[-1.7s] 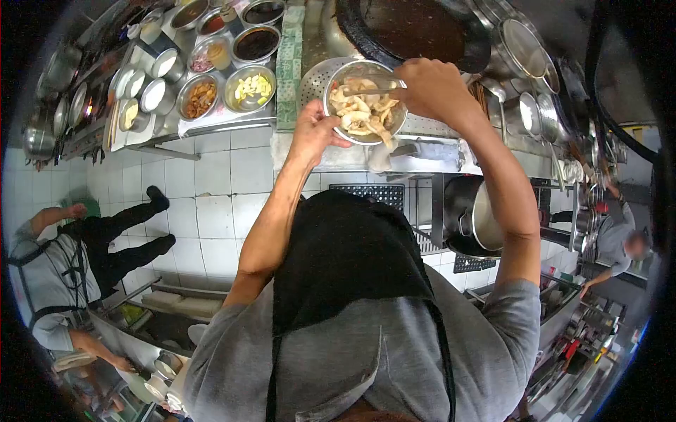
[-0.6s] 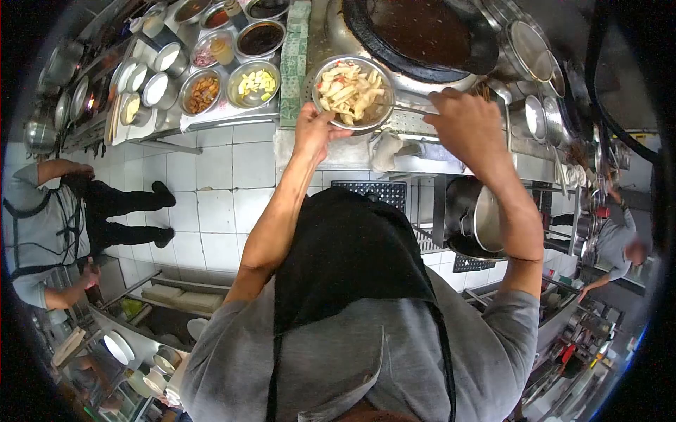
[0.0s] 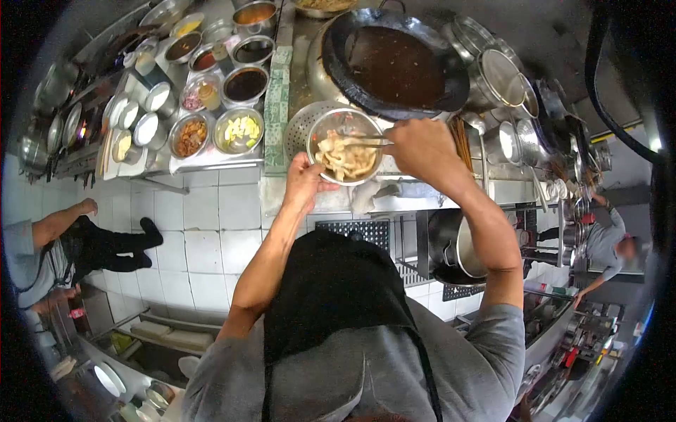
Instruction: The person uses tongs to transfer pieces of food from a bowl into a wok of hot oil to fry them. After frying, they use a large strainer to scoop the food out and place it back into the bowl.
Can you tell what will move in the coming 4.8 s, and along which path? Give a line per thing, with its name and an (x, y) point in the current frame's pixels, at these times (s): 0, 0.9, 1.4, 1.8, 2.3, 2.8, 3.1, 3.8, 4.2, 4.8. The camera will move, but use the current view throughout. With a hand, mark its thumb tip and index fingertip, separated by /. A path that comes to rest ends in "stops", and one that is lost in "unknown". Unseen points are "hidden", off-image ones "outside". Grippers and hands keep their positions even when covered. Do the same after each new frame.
steel bowl of battered food strips: (345, 147) (332, 134) (333, 135) (324, 127) (333, 137) (350, 142) (338, 141) (337, 144) (335, 134) (352, 151)
metal tongs: (372, 140) (388, 140) (383, 130) (392, 128) (382, 156) (376, 132) (399, 143) (388, 145) (375, 160) (362, 141)
left hand: (324, 163)/(322, 160) (313, 154)/(312, 151) (314, 156)/(312, 151) (305, 150)/(304, 144) (314, 157)/(312, 152) (324, 161)/(321, 158) (317, 161)/(314, 158) (317, 163)/(316, 159) (316, 158)/(314, 152) (326, 169)/(324, 164)
right hand: (399, 147)/(401, 144) (404, 158)/(410, 142) (399, 142)/(406, 132) (417, 148)/(423, 133) (394, 172)/(402, 156) (395, 147)/(394, 132) (420, 157)/(418, 140) (401, 154)/(402, 135) (402, 178)/(404, 164) (386, 149)/(389, 136)

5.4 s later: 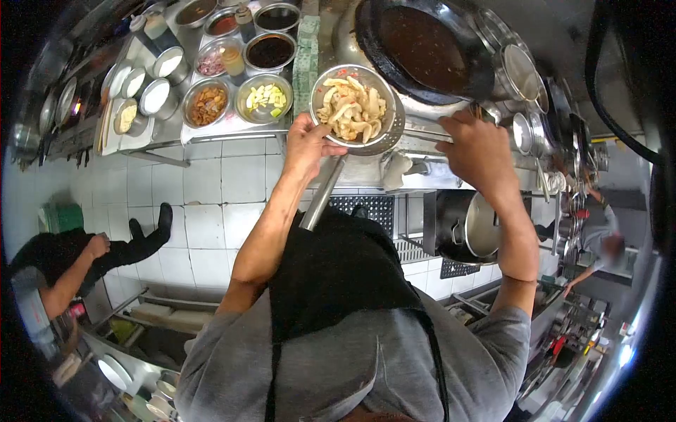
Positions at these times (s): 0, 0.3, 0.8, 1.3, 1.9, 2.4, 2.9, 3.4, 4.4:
steel bowl of battered food strips: (352, 105) (353, 111) (372, 120) (374, 117) (350, 104) (375, 82) (378, 70) (372, 78) (396, 74)
metal tongs: (423, 127) (413, 134) (424, 128) (470, 119) (462, 140) (453, 148) (441, 96) (467, 60) (446, 70)
clump of battered food strips: hidden hidden hidden hidden hidden hidden hidden (431, 34) (469, 54)
left hand: (329, 124)/(325, 122) (331, 126)/(325, 127) (346, 134)/(343, 133) (349, 136)/(342, 128) (330, 118)/(328, 116) (343, 89)/(336, 82) (347, 80)/(341, 79) (347, 92)/(342, 91) (370, 90)/(366, 88)
right hand: (442, 145)/(442, 124) (433, 152)/(439, 133) (444, 150)/(447, 131) (479, 144)/(486, 124) (464, 172)/(468, 147) (465, 177)/(469, 160) (470, 128)/(471, 99) (492, 83)/(489, 66) (468, 85)/(465, 72)

